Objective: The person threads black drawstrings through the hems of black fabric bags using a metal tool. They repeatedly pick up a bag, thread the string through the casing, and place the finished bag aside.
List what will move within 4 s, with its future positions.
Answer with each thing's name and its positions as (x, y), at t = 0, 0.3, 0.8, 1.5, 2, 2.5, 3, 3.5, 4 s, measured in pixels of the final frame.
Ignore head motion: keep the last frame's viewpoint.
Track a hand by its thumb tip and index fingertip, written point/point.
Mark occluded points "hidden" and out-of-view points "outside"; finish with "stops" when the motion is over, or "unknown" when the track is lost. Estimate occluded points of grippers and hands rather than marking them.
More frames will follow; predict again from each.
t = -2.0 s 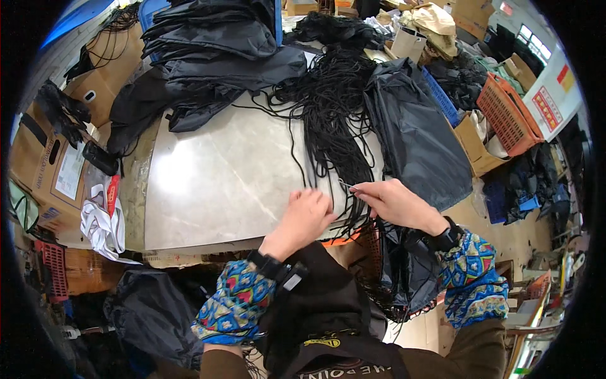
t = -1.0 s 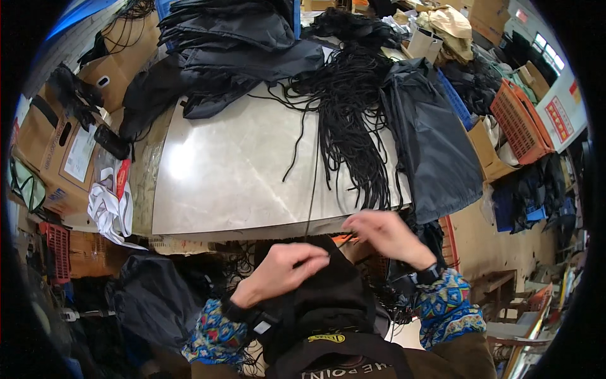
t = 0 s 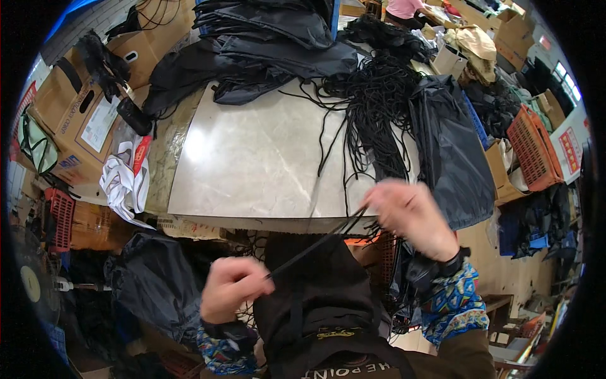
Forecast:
thin metal threading tool: (388, 204) (429, 151) (303, 219) (371, 192) (372, 203) (393, 182) (330, 248) (322, 255) (320, 254)
black drawstring: (317, 244) (300, 246) (300, 249) (355, 219) (327, 207) (317, 221) (305, 237) (304, 245) (311, 237)
left hand: (264, 280)/(266, 285) (159, 348)/(167, 350) (297, 239)/(306, 243) (357, 197)/(344, 188) (326, 215)/(328, 216) (185, 362)/(192, 366) (298, 238)/(303, 233) (301, 244)/(303, 243) (304, 243)/(311, 241)
right hand: (374, 200)/(361, 205) (422, 122)/(413, 128) (305, 226)/(286, 223) (372, 203)/(365, 209) (341, 199)/(330, 192) (371, 151)/(344, 166) (335, 253)/(319, 257) (327, 261)/(316, 264) (327, 262)/(323, 262)

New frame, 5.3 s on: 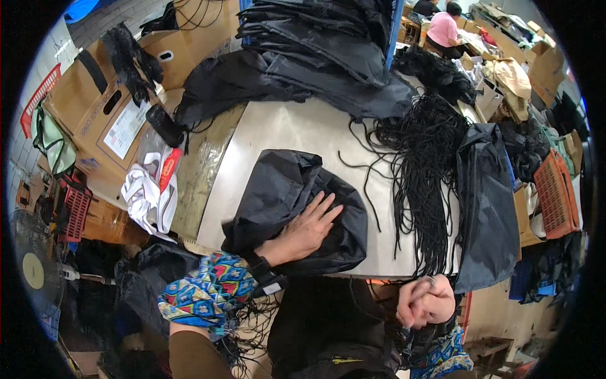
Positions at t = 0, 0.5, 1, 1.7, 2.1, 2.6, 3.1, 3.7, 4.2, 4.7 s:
thin metal threading tool: (423, 296) (412, 282) (397, 286) (380, 281) (390, 281) (409, 318) (374, 284) (331, 244) (339, 140) (531, 302)
black fabric bag: (295, 213) (299, 226) (377, 185) (373, 196) (362, 191) (358, 200) (329, 186) (367, 197) (387, 169) (355, 196)
black drawstring: (365, 303) (352, 269) (343, 245) (364, 273) (376, 267) (368, 281) (365, 279) (389, 290) (421, 287) (442, 284)
left hand: (331, 226)/(338, 208) (253, 220)/(240, 198) (283, 233)/(278, 228) (351, 274)/(346, 272) (348, 265)/(355, 266) (351, 266)/(357, 268) (323, 251)/(328, 255) (363, 269)/(360, 283) (357, 255)/(357, 244) (289, 236)/(291, 235)
right hand: (422, 299)/(418, 317) (370, 237)/(365, 231) (353, 259)/(350, 252) (357, 276)/(360, 263) (378, 275)/(378, 267) (369, 292)/(373, 290) (406, 300)/(405, 297) (398, 295)/(393, 295) (382, 281)/(382, 273) (547, 294)/(550, 286)

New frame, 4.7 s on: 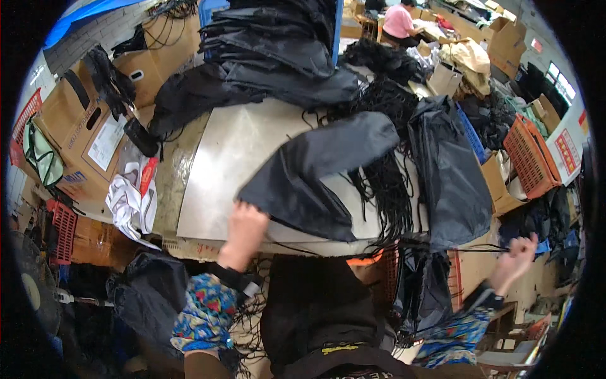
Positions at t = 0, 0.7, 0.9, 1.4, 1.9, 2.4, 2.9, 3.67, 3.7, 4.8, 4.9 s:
thin metal threading tool: (516, 248) (349, 237) (352, 243) (354, 252) (359, 253) (357, 261) (344, 258) (310, 245) (305, 239) (346, 167) (364, 163)
black fabric bag: (312, 175) (321, 196) (317, 189) (320, 182) (323, 181) (327, 178) (318, 177) (320, 189) (319, 189) (360, 161) (372, 161)
black drawstring: (417, 249) (352, 270) (245, 241) (248, 240) (257, 242) (261, 241) (254, 240) (339, 278) (340, 277) (297, 210) (311, 204)
left hand: (258, 219)/(260, 219) (334, 279)/(333, 270) (310, 239)/(306, 264) (325, 249)/(321, 245) (334, 245)/(332, 252) (327, 236)/(331, 238) (317, 236)/(318, 242) (317, 237)/(322, 258) (322, 240)/(326, 260) (351, 246)/(347, 242) (355, 248)/(353, 242)
right hand: (531, 236)/(533, 228) (342, 233)/(331, 230) (346, 240)/(337, 241) (336, 247)/(340, 246) (347, 245)/(345, 245) (355, 266)/(354, 254) (341, 260)/(340, 251) (361, 265)/(356, 268) (357, 263)/(352, 270) (375, 169)/(379, 145) (369, 152)/(369, 125)

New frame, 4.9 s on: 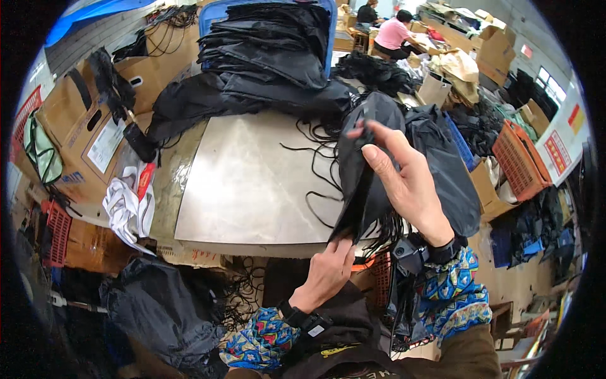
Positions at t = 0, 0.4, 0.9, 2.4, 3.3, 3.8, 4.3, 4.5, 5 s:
thin metal threading tool: (360, 166) (413, 174) (533, 194) (383, 227) (369, 218) (381, 266) (364, 261) (343, 269) (327, 286)
black fabric bag: (367, 166) (383, 173) (322, 156) (295, 198) (239, 177) (250, 178) stops
black drawstring: (311, 204) (322, 217) (469, 194) (188, 236) (299, 222) (184, 238) stops
black drawstring: hidden hidden hidden hidden hidden (359, 226) (306, 243) (305, 224) (311, 231)
left hand: (352, 248)/(350, 243) (340, 244)/(336, 244) (275, 212)/(289, 211) (233, 230)/(235, 205) (196, 213)/(194, 198) (299, 245)/(306, 225) outside (308, 276)/(313, 273) (301, 269)/(308, 261)
right hand: (365, 154)/(365, 129) (422, 177)/(414, 180) (543, 186)/(536, 173) (373, 224)/(376, 223) (356, 220)/(358, 217) (354, 269)/(355, 264) (360, 262)/(355, 263) (340, 274)/(334, 273) (330, 290)/(324, 285)

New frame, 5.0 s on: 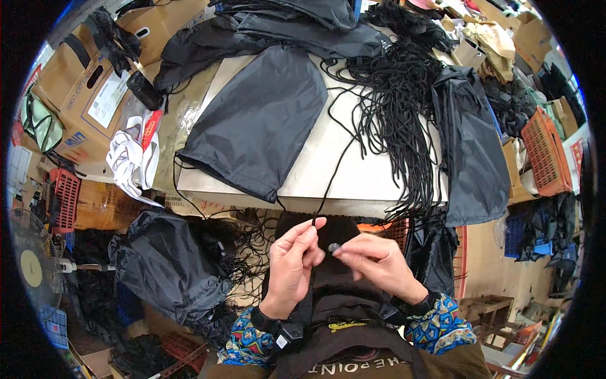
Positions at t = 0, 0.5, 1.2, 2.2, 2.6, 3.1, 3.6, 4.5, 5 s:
thin metal threading tool: (343, 252) (338, 240) (359, 289) (357, 231) (380, 250) (345, 218) (291, 205) (329, 85) (534, 202)
black fabric bag: (260, 123) (260, 123) (260, 123) (280, 141) (276, 137) (255, 128) (237, 133) (338, 106) (372, 138)
black drawstring: (329, 185) (331, 187) (318, 214) (326, 209) (377, 186) (312, 206) (327, 208) (240, 122) (465, 200)
left hand: (314, 230)/(323, 220) (318, 237)/(323, 236) (274, 211)/(278, 208) (295, 202)/(299, 217) (295, 200)/(299, 209) (252, 184)/(258, 197) (228, 178)/(251, 194) (346, 187)/(342, 180) (301, 184)/(307, 174)
right hand: (345, 258)/(339, 251) (341, 243)/(338, 233) (335, 308)/(327, 303) (326, 214)/(325, 203) (335, 233)/(328, 223) (368, 225)/(362, 212) (390, 224)/(385, 213) (397, 138)/(402, 99) (549, 206)/(545, 196)

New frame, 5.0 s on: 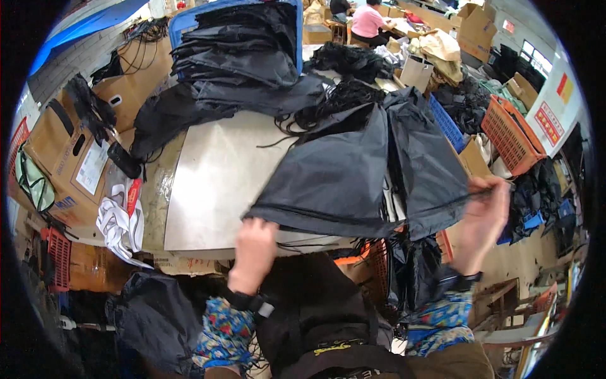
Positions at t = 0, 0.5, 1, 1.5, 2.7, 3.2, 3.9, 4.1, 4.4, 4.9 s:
thin metal threading tool: (488, 191) (486, 227) (324, 232) (323, 227) (325, 262) (287, 245) (266, 216) (258, 201) (288, 154) (580, 173)
black fabric bag: (327, 180) (283, 174) (294, 185) (286, 185) (283, 178) (280, 180) (298, 168) (305, 171) (338, 159) (317, 164)
black drawstring: (417, 213) (399, 249) (217, 236) (324, 233) (294, 256) (325, 256) (322, 250) (324, 257) (277, 138) (433, 195)
left hand: (268, 233)/(271, 223) (204, 214)/(209, 210) (303, 283)/(298, 279) (290, 262)/(292, 263) (258, 241)/(263, 250) (251, 228)/(260, 237) (297, 230)/(298, 242) (306, 230)/(307, 240) (335, 238)/(327, 242) (257, 213)/(246, 206)
right hand: (506, 188)/(498, 182) (489, 212)/(484, 208) (310, 228)/(305, 235) (311, 215)/(303, 225) (337, 270)/(332, 252) (366, 270)/(363, 262) (336, 257)/(337, 266) (335, 243)/(336, 240) (283, 174)/(282, 150) unknown

